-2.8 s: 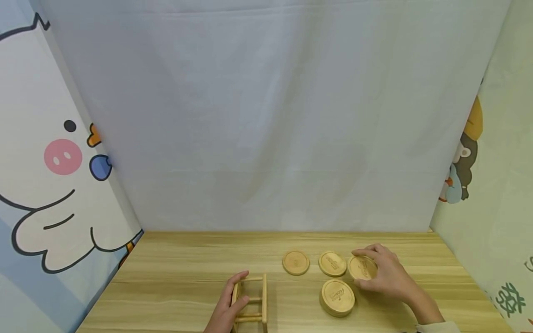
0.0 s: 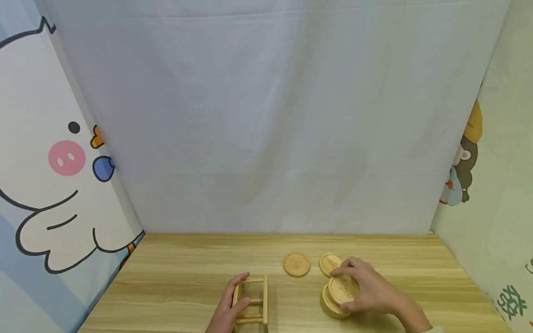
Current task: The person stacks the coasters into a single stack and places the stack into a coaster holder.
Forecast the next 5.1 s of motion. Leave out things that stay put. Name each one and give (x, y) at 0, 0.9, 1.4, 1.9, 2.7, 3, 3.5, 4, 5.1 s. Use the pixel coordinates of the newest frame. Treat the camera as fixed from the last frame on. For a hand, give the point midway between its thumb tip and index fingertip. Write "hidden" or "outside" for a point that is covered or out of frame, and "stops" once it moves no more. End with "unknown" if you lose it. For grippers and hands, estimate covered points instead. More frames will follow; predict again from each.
right hand: (328, 284) (325, 287) (323, 289) (323, 289) (323, 287) (321, 277) (328, 256) (328, 251) (328, 248)

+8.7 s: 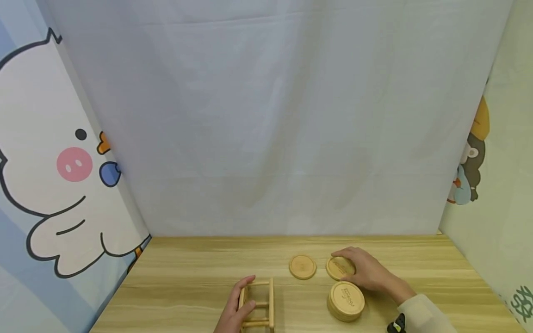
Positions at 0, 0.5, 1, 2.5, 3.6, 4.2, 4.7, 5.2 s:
round engraved wooden coaster: (340, 268) (342, 267) (345, 267) (355, 267) (355, 276) (354, 282) (353, 287) (352, 290)

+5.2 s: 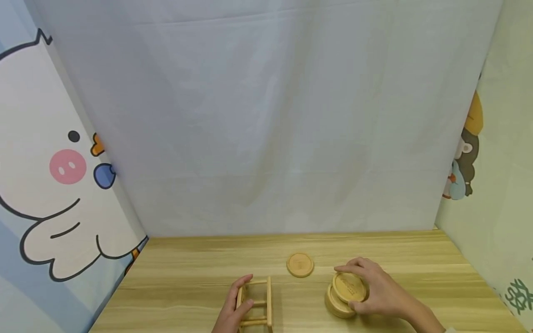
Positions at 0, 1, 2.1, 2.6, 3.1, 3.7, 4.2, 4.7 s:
right hand: (334, 280) (333, 284) (331, 287) (330, 289) (330, 288) (329, 288) (325, 279) (319, 268)

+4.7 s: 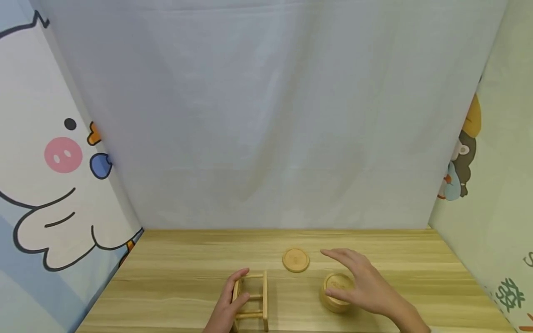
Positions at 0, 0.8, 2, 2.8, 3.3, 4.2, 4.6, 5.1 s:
right hand: (316, 264) (304, 254) (298, 249) (292, 248) (289, 245) (282, 245) stops

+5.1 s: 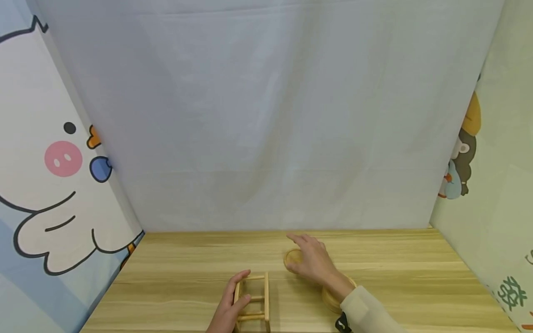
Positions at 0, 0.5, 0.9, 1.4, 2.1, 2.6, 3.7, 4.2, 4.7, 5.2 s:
right hand: (283, 245) (283, 252) (282, 254) (282, 254) (284, 255) (284, 257) (284, 258) (285, 256) stops

